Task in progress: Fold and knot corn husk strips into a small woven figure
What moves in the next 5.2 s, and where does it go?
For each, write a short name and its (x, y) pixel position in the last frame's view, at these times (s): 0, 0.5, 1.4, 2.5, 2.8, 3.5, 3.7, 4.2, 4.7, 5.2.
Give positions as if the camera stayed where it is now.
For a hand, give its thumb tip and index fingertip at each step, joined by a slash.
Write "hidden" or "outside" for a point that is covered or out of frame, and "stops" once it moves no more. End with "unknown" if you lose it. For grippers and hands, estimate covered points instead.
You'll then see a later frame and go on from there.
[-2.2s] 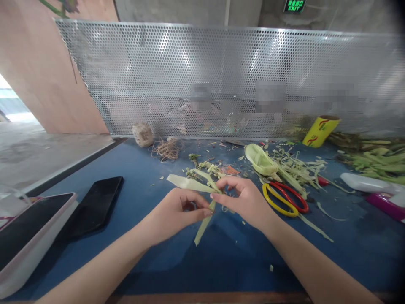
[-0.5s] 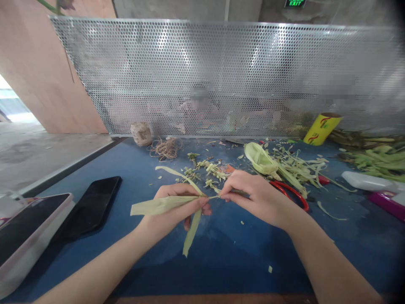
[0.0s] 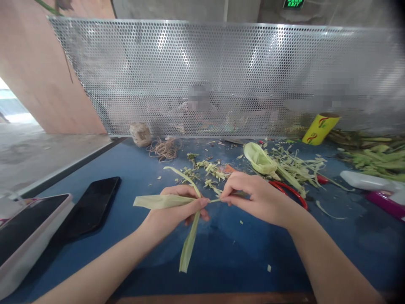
pale green knotted corn husk strips: (199, 200) (207, 203) (206, 201) (204, 197) (205, 200) (199, 193) (200, 192) (204, 195) (204, 194) (199, 186)
left hand: (210, 200)/(205, 206) (218, 216)/(198, 186) (217, 209)/(210, 193) (198, 184)/(200, 174) (198, 189)/(203, 174) (198, 184)/(208, 186) (199, 184)/(207, 183) (199, 182)/(209, 184) (196, 182)/(208, 182) (204, 190)/(207, 186)
right hand: (225, 200)/(226, 206) (207, 211)/(202, 204) (208, 196)/(206, 197) (202, 203)/(204, 201) (206, 204)/(209, 206) (208, 196)/(201, 192) (205, 199)/(200, 192) (207, 200)/(202, 195) (203, 203)/(201, 195) (202, 204)/(202, 187)

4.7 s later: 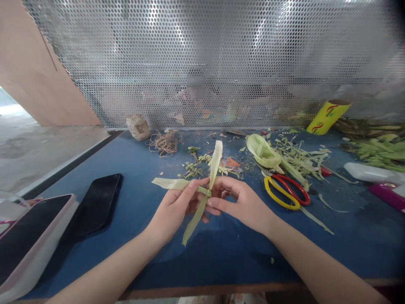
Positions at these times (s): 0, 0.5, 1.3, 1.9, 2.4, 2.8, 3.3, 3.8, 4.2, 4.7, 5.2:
pale green knotted corn husk strips: (208, 193) (203, 186) (203, 190) (203, 187) (204, 187) (211, 195) (211, 194) (211, 190) (206, 188) (210, 194) (214, 195)
left hand: (201, 182)/(212, 179) (209, 190)/(212, 185) (210, 192)/(202, 190) (203, 187)/(207, 180) (205, 186)/(204, 184) (212, 192)/(217, 184) (219, 198)/(220, 201) (210, 186)/(217, 200) (207, 184)/(218, 202) (208, 183)/(212, 175) (220, 196)/(227, 208)
right hand: (208, 202)/(205, 194) (208, 205)/(206, 185) (221, 202)/(219, 211) (225, 187)/(217, 185) (224, 186)/(216, 184) (218, 189)/(217, 194) (216, 190)/(219, 196) (214, 188)/(208, 182) (211, 192)/(204, 188) (213, 194)/(214, 197) (216, 187)/(224, 191)

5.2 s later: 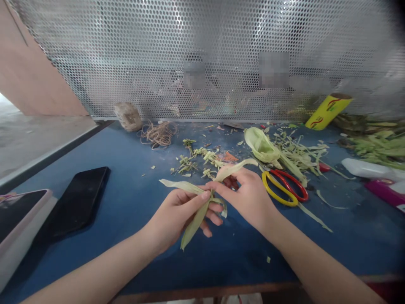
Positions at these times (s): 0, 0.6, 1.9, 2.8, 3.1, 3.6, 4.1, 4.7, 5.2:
pale green knotted corn husk strips: (208, 193) (211, 192) (204, 190) (200, 192) (200, 176) (198, 177) (198, 176) (200, 176) (194, 177)
left hand: (215, 194)/(222, 207) (215, 204)/(209, 171) (215, 196)/(209, 191) (211, 194)/(205, 195) (199, 180)/(204, 171) (198, 179)/(200, 172) (194, 178)/(197, 169) (197, 178)/(199, 169) (195, 178)/(195, 170)
right hand: (210, 183)/(219, 188) (208, 197)/(203, 196) (216, 191)/(215, 201) (216, 190)/(218, 201) (216, 184)/(208, 177) (212, 197)/(195, 199) (214, 178)/(212, 175) (213, 182)/(205, 183) (207, 195)/(200, 199)

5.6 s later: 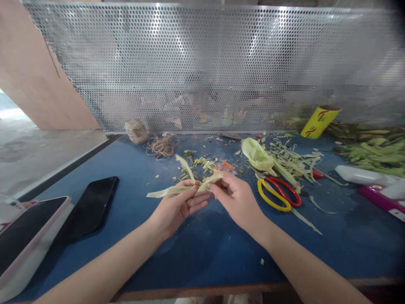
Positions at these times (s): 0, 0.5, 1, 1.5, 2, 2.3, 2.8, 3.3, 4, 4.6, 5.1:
pale green knotted corn husk strips: (199, 187) (202, 188) (204, 188) (199, 186) (203, 191) (205, 195) (206, 201) (203, 201) (207, 204) (208, 203) (211, 206)
left hand: (198, 189)/(198, 185) (201, 192)/(202, 186) (203, 196)/(203, 185) (198, 191)/(198, 185) (207, 201)/(207, 194) (209, 200)/(210, 197) (213, 206)/(211, 209) (208, 195)/(206, 205) (213, 209)/(215, 210) (216, 213)/(218, 214) (216, 205)/(217, 217)
right hand: (212, 186)/(206, 187) (210, 188)/(206, 191) (214, 183)/(217, 187) (219, 186)/(216, 156) (207, 193)/(208, 198) (208, 192)/(211, 191) (209, 200)/(218, 204) (212, 201)/(222, 207) (218, 210)/(207, 210) (211, 202)/(205, 203) (211, 196)/(204, 190)

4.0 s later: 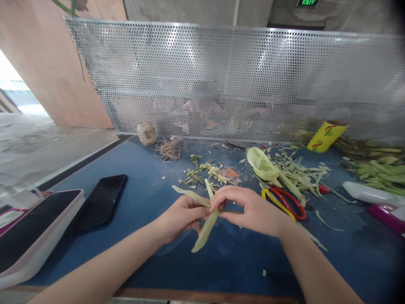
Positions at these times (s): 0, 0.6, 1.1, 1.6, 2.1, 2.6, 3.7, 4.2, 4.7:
pale green knotted corn husk strips: (213, 208) (214, 206) (216, 210) (217, 213) (213, 209) (216, 211) (216, 219) stops
left hand: (217, 213)/(219, 215) (221, 217)/(223, 219) (221, 209)/(221, 222) (225, 215)/(225, 224) (218, 208)/(222, 213) (219, 208)/(226, 211) (222, 233)/(226, 223) (221, 233)/(223, 230) (221, 237)/(224, 230)
right hand: (222, 215)/(213, 213) (216, 206)/(211, 207) (216, 200)/(210, 194) (217, 205)/(210, 202) (225, 206)/(212, 204) (222, 205)/(221, 209) (220, 217)/(219, 223) (221, 218)/(223, 225) (223, 219)/(224, 226)

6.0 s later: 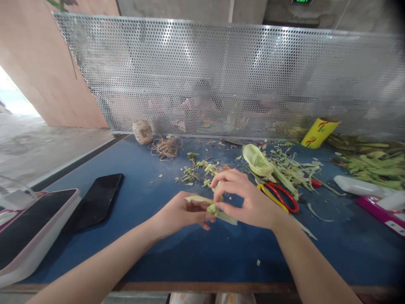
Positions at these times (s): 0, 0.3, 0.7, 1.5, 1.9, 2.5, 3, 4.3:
pale green knotted corn husk strips: (213, 209) (213, 210) (214, 211) (213, 205) (217, 209) (220, 190) (207, 197) (206, 195)
left hand: (217, 219)/(220, 215) (216, 220)/(220, 214) (215, 212)/(220, 218) (214, 222)/(215, 210) (215, 217)/(200, 191) (207, 209)/(198, 190) (208, 200)/(206, 194) (207, 196)/(199, 184)
right hand: (217, 206)/(218, 207) (218, 206)/(220, 208) (218, 202)/(220, 204) (209, 229)/(201, 195) (209, 216)/(210, 209) (221, 194)/(228, 196) (214, 195)/(214, 189) (201, 198)/(203, 193)

